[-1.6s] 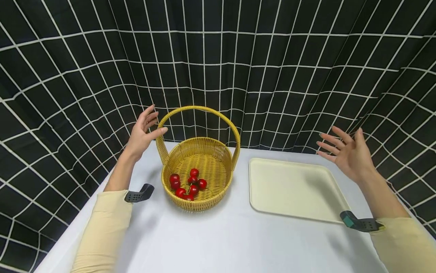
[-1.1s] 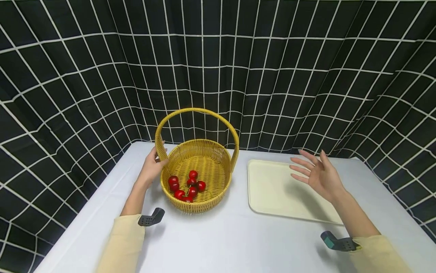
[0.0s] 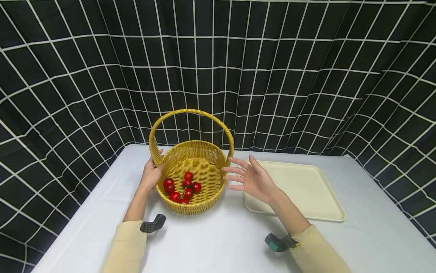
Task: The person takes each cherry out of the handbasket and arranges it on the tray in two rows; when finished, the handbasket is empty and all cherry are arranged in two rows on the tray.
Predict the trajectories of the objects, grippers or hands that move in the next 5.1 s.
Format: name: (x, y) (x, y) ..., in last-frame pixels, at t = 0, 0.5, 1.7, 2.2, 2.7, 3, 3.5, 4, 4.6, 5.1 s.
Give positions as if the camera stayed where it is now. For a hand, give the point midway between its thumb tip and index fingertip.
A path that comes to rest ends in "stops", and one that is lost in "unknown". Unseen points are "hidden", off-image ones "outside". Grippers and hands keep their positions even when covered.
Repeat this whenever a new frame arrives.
red cherry: (196, 187) (196, 187) (196, 187) (196, 187) (196, 187) (196, 191) (196, 185) (196, 179) (199, 172) (206, 176)
right hand: (242, 157) (222, 153) (196, 165) (193, 178) (195, 180) (196, 181) (196, 183) (196, 179) (200, 171) (207, 176)

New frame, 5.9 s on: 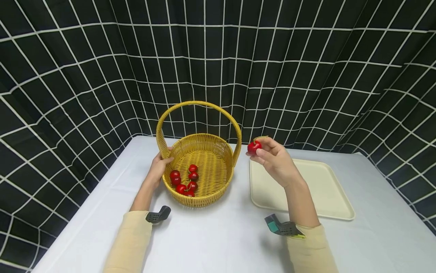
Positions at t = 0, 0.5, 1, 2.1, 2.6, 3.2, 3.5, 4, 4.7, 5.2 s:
red cherry: (254, 149) (269, 144) (266, 154) (262, 167) stops
right hand: (259, 146) (275, 140) (271, 152) (268, 166) (269, 164) (273, 164) (277, 162) (287, 155) (309, 132) (310, 128)

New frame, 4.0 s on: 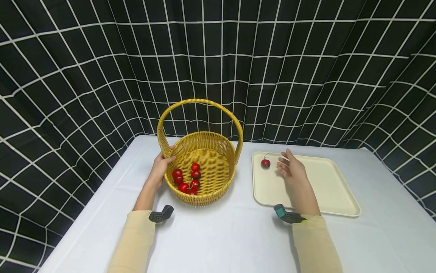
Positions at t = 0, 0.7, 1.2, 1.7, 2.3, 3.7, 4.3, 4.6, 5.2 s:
right hand: (289, 151) (312, 128) (312, 124) (292, 126) (241, 139) (187, 178) (189, 183) (189, 188) (190, 188)

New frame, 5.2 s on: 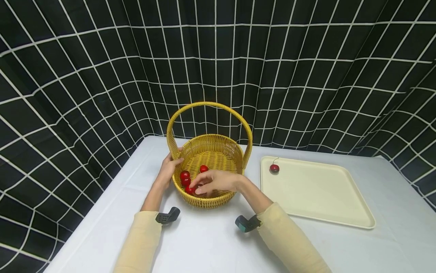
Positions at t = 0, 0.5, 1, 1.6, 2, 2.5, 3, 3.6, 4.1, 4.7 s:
red cherry: (200, 190) (203, 177) (207, 175) (224, 177) (245, 163) (282, 142) (295, 147) (295, 164) (294, 169) (293, 169)
right hand: (198, 190) (203, 174) (208, 174) (226, 174) (247, 161) (287, 139) (301, 144) (302, 162) (301, 167) (301, 169)

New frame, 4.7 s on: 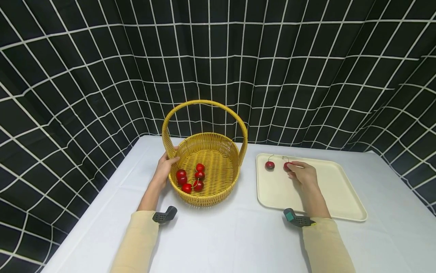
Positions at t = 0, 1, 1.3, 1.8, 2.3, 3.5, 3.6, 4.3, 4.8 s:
right hand: (295, 165) (302, 162) (308, 159) (312, 146) (307, 135) (283, 134) (276, 137) (240, 151) (222, 155)

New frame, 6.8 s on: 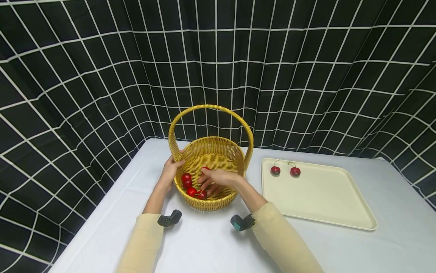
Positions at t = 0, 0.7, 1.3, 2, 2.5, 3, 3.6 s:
red cherry: (202, 195) (201, 194) (201, 194) (203, 192) (202, 182) (208, 175) (225, 166)
right hand: (204, 177) (203, 193) (201, 194) (204, 196) (202, 184) (209, 175) (227, 165)

